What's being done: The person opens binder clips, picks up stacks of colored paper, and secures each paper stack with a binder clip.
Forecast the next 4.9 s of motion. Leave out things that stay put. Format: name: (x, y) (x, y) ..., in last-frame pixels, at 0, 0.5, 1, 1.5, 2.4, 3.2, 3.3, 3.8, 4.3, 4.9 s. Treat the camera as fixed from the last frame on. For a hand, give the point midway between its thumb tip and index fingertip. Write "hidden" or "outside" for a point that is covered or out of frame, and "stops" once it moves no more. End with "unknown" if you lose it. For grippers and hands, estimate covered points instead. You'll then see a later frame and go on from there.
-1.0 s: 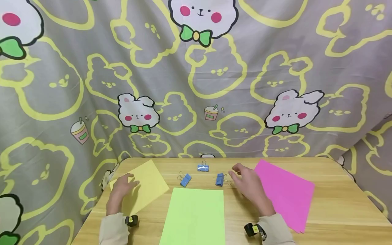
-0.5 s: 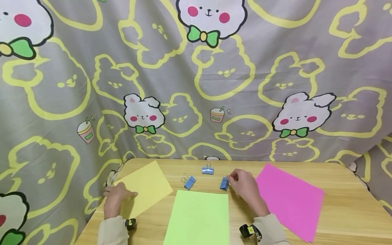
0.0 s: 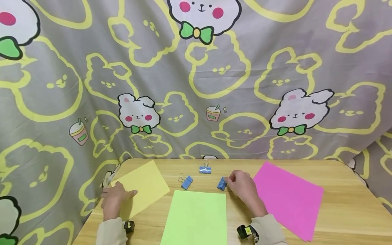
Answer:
blue binder clip: (223, 183) (227, 181) (231, 178) (233, 179) stops
right hand: (228, 182) (232, 176) (237, 172) (240, 171) stops

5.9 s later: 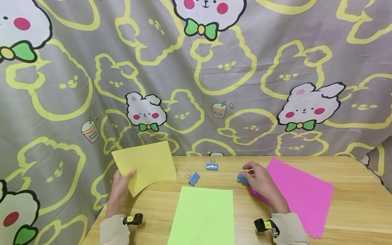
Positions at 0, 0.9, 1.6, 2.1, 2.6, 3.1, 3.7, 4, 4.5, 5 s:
yellow paper stack: (145, 165) (148, 166) (149, 169) (149, 166) (149, 162) (170, 164) (184, 166) (188, 167) (195, 170) (196, 171)
blue binder clip: (243, 179) (241, 179) (240, 180) (241, 181) (243, 174) (251, 169) (253, 171) (250, 171) (246, 170) (241, 170)
left hand: (132, 169) (136, 169) (138, 171) (139, 172) (139, 169) (157, 168) (171, 169) (176, 170) (183, 172) (184, 171)
right hand: (243, 171) (240, 173) (239, 176) (241, 178) (244, 172) (257, 171) (260, 172) (259, 173) (256, 172) (250, 174)

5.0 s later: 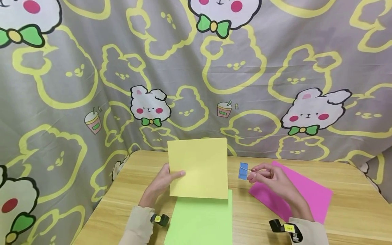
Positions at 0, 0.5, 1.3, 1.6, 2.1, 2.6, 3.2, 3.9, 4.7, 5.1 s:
yellow paper stack: (198, 169) (203, 172) (207, 175) (208, 177) (208, 177) (209, 177) (210, 177) (209, 197) (203, 204) (188, 194)
blue binder clip: (244, 171) (240, 173) (236, 175) (235, 175) (235, 176) (235, 176) (236, 175) (229, 182) (222, 184) (205, 172)
left hand: (186, 169) (190, 170) (193, 173) (194, 173) (194, 174) (194, 175) (192, 176) (188, 182) (192, 181) (175, 173)
right hand: (253, 175) (250, 177) (245, 177) (244, 177) (244, 178) (243, 178) (244, 175) (236, 178) (227, 178) (225, 173)

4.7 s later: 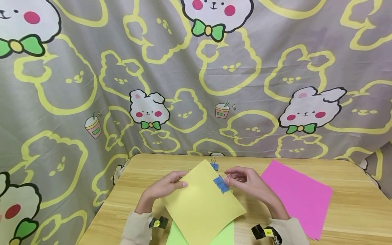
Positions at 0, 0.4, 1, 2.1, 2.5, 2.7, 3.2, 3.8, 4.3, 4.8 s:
yellow paper stack: (203, 204) (187, 195) (154, 178) (148, 184) stops
green paper stack: (225, 237) (225, 237) (225, 237) (225, 237) (225, 237) (225, 237) (225, 237) (225, 237) (225, 237) (201, 217)
blue binder clip: (221, 184) (204, 172) (160, 151) (154, 164) stops
blue binder clip: hidden hidden (194, 178) (191, 182) (193, 180) (195, 178) (212, 173) (244, 176) (255, 176) (255, 178)
left hand: (192, 183) (174, 174) (134, 167) (128, 179) (127, 179) (128, 178) (137, 177) (179, 177) (200, 193) (205, 201)
right hand: (226, 178) (224, 174) (208, 176) (186, 175) (192, 176) (194, 176) (212, 172) (243, 170) (255, 173) (255, 175)

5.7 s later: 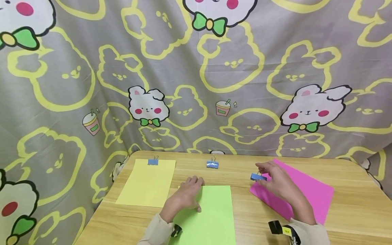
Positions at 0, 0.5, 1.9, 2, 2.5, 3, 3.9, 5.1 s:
green paper stack: (204, 216) (205, 218) (206, 219) (206, 219) (207, 220) (209, 203) (202, 170) (203, 170)
left hand: (203, 200) (204, 203) (206, 202) (205, 202) (203, 204) (198, 180) (190, 170) (190, 172)

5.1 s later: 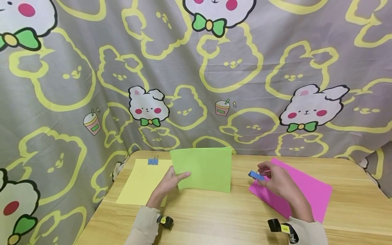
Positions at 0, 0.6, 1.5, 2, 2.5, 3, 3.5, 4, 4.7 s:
green paper stack: (203, 169) (204, 171) (206, 172) (207, 172) (209, 173) (209, 173) (212, 175) stops
blue binder clip: (256, 176) (254, 172) (248, 172) (245, 173) (244, 173) (243, 172) (240, 174) stops
left hand: (190, 171) (192, 173) (193, 172) (193, 171) (195, 172) (195, 171) (198, 174) stops
right hand: (258, 175) (261, 174) (256, 172) (255, 174) (254, 174) (253, 174) (250, 175) stops

